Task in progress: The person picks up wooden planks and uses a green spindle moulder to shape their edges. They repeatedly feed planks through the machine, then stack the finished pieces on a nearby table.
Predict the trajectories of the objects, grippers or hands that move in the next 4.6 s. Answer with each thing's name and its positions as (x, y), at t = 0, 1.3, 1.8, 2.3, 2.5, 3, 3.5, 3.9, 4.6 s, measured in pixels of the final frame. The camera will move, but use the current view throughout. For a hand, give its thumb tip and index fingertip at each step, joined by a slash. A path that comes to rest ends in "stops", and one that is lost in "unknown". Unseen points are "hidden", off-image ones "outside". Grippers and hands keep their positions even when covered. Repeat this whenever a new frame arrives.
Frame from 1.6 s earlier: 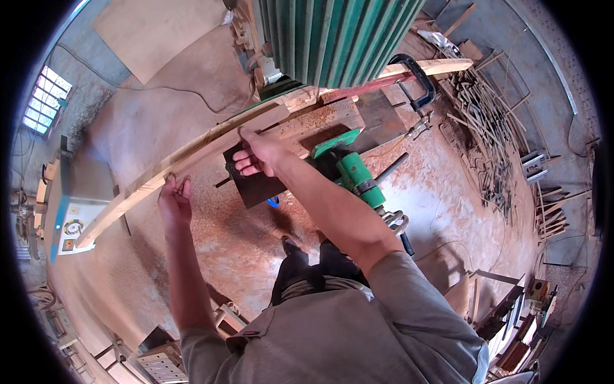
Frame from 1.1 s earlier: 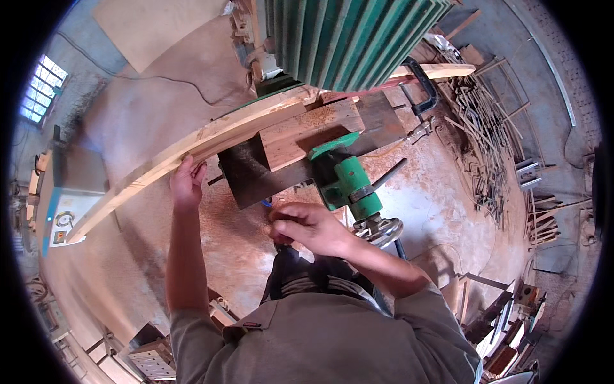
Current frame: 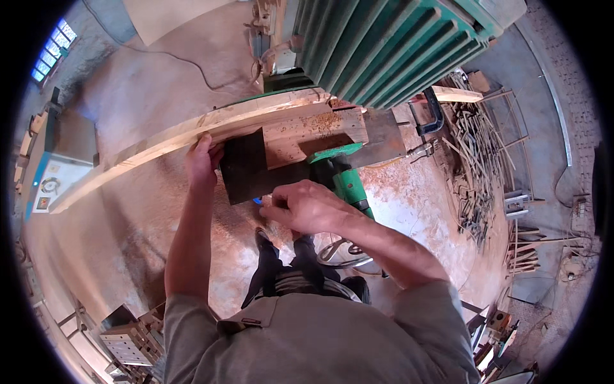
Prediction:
long green feed lever: hidden hidden hidden hidden (548, 112) (528, 135) (503, 162) (492, 158) hidden
metal clamp lever: (272, 202) (313, 209) stops

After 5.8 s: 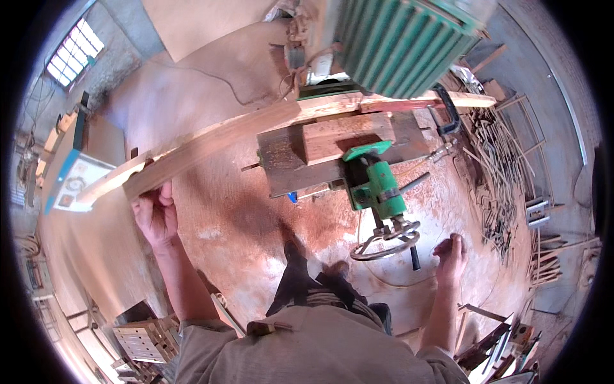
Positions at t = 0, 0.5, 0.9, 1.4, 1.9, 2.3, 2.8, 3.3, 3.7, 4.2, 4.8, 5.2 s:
brown wooden plank: (211, 142) (451, 288) (451, 340) (440, 376) (435, 375) (440, 371) hidden hidden hidden hidden hidden hidden
left hand: (141, 200)/(134, 172) (423, 308)/(428, 285) (440, 327)/(448, 321) (419, 297)/(419, 292) (347, 292)/(344, 290) (320, 296)/(318, 294) (332, 344)/(327, 342) (288, 368)/(287, 366) (284, 358)/(283, 356) (262, 358)/(263, 356) (240, 355)/(240, 352) (196, 356)/(204, 357)
right hand: (458, 236)/(450, 237) (465, 291)/(457, 280) (458, 346)/(455, 341) (443, 379)/(438, 376) (439, 376)/(434, 376) (436, 378)/(436, 380) (432, 324)/(426, 329) (406, 301)/(404, 303) (377, 313)/(379, 313) (340, 278)/(344, 280) (311, 277)/(314, 282) (253, 295)/(258, 297)

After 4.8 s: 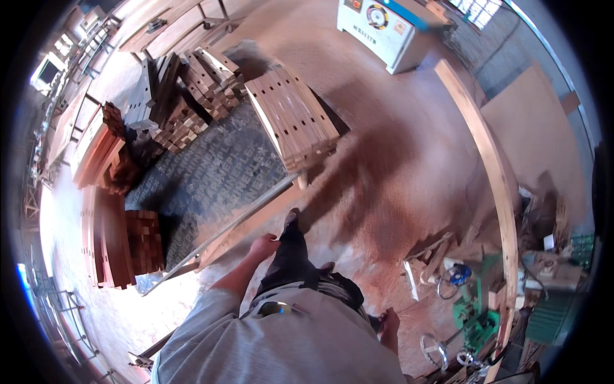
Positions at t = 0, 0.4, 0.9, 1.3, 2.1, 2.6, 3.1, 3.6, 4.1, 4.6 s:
left hand: (279, 242)/(276, 239) (277, 191)/(276, 201) (213, 107)/(221, 110) (245, 117)/(249, 120) (275, 153)/(280, 159) (266, 179)/(269, 182) (213, 109)/(220, 112) (215, 91)/(220, 95) (212, 109)/(215, 110) (229, 86)/(237, 90)
right hand: (391, 307)/(386, 311) (386, 267)/(383, 272) (387, 248)/(383, 255) (396, 253)/(391, 260) (373, 193)/(371, 199) (333, 141)/(342, 136) (337, 143)/(342, 142) stops

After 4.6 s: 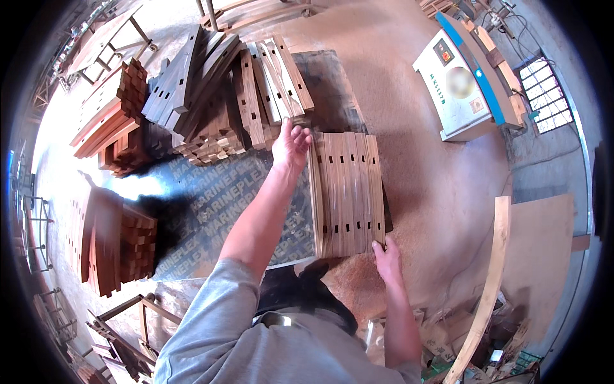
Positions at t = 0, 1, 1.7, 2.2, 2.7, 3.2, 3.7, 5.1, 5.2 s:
pale slotted plank with a knot: (275, 81) (301, 112) (311, 160) (309, 174) (313, 181) (312, 183) (313, 175) (337, 181) (337, 180)
left hand: (286, 120)/(293, 126) (319, 182)/(322, 176) (299, 183)/(328, 199) (297, 195)/(322, 213) (297, 201)/(324, 219) (297, 211)/(307, 221) (305, 226)/(289, 216) (324, 227)/(331, 214) (325, 227)/(332, 215)
right hand: (376, 243)/(378, 241) (375, 242)/(376, 241) (373, 239)/(376, 236) (372, 239)/(377, 233) (374, 238)/(380, 232) (381, 237)/(379, 231) (381, 238)/(379, 232) (333, 256)/(341, 240) (337, 252)/(345, 238)

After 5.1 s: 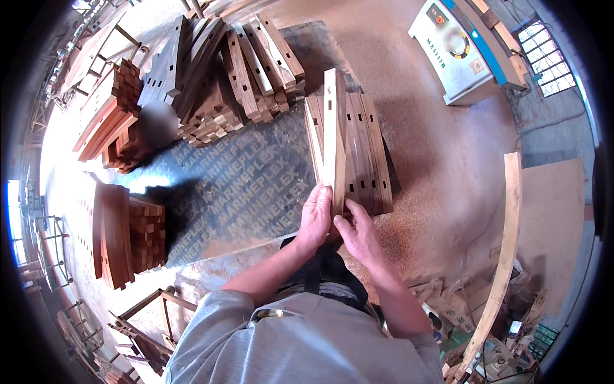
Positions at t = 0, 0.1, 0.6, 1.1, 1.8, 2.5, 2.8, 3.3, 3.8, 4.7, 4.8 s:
pale slotted plank with a knot: (334, 140) (334, 140) (384, 139) (403, 193) (396, 202) (391, 202) (389, 200) (381, 197) (378, 195) (371, 198) (371, 197)
pale slotted plank: (253, 60) (253, 60) (253, 60) (253, 60) (261, 73) (303, 117) (301, 135) (307, 142) (316, 145) (320, 153) (320, 153)
left hand: (326, 188)/(333, 176) (328, 189)/(334, 177) (352, 194)/(353, 180) (265, 87)/(276, 94) (277, 106)/(281, 113) (303, 160)/(311, 150) (284, 166)/(301, 164) (287, 176)/(308, 176) (295, 187)/(319, 176) (298, 197)/(320, 186) (297, 197)/(320, 187)
right hand: (339, 218)/(346, 202) (343, 214)/(350, 199) (366, 193)/(364, 190) (389, 230)/(382, 232) (383, 239)/(379, 238) (380, 240)/(377, 241) (378, 240)/(376, 242) (373, 237)/(371, 237) (371, 236)/(369, 233) (366, 239)/(364, 237) (365, 239)/(364, 238)

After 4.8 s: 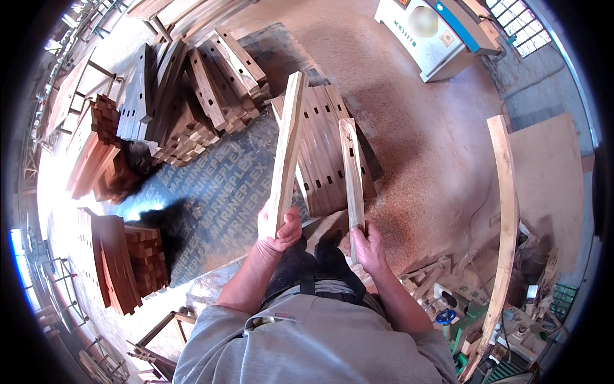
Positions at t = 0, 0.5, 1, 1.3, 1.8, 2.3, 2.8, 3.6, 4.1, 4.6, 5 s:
pale slotted plank with a knot: (352, 186) (356, 189) (367, 190) (371, 193) (372, 196) (372, 195) (376, 204) (380, 204) (377, 202) (375, 203) (373, 205)
pale slotted plank: (287, 151) (252, 132) (233, 107) (231, 96) (221, 82) (212, 76) stops
pale slotted plank: (236, 63) (236, 63) (236, 63) (236, 63) (236, 63) (236, 63) (229, 62) (225, 61) (243, 106) (243, 114) (241, 117)
left hand: (276, 198)/(296, 184) (252, 167)/(270, 169) (249, 129)/(252, 130) (256, 130)/(258, 130) (241, 111)/(244, 113) (249, 99)/(258, 105) (256, 86)/(261, 95) (257, 86)/(253, 97) (264, 144)/(279, 144) (261, 146)/(281, 141) (265, 150)/(276, 142)
right hand: (353, 229)/(352, 228) (356, 229)/(355, 231) (365, 228)/(362, 230) (367, 230)/(365, 233) (368, 232)/(365, 235) (369, 233)/(366, 236) (369, 238)/(366, 240) (373, 240)/(368, 243) (373, 237)/(368, 240) (370, 239)/(367, 241) (369, 241)/(366, 243)

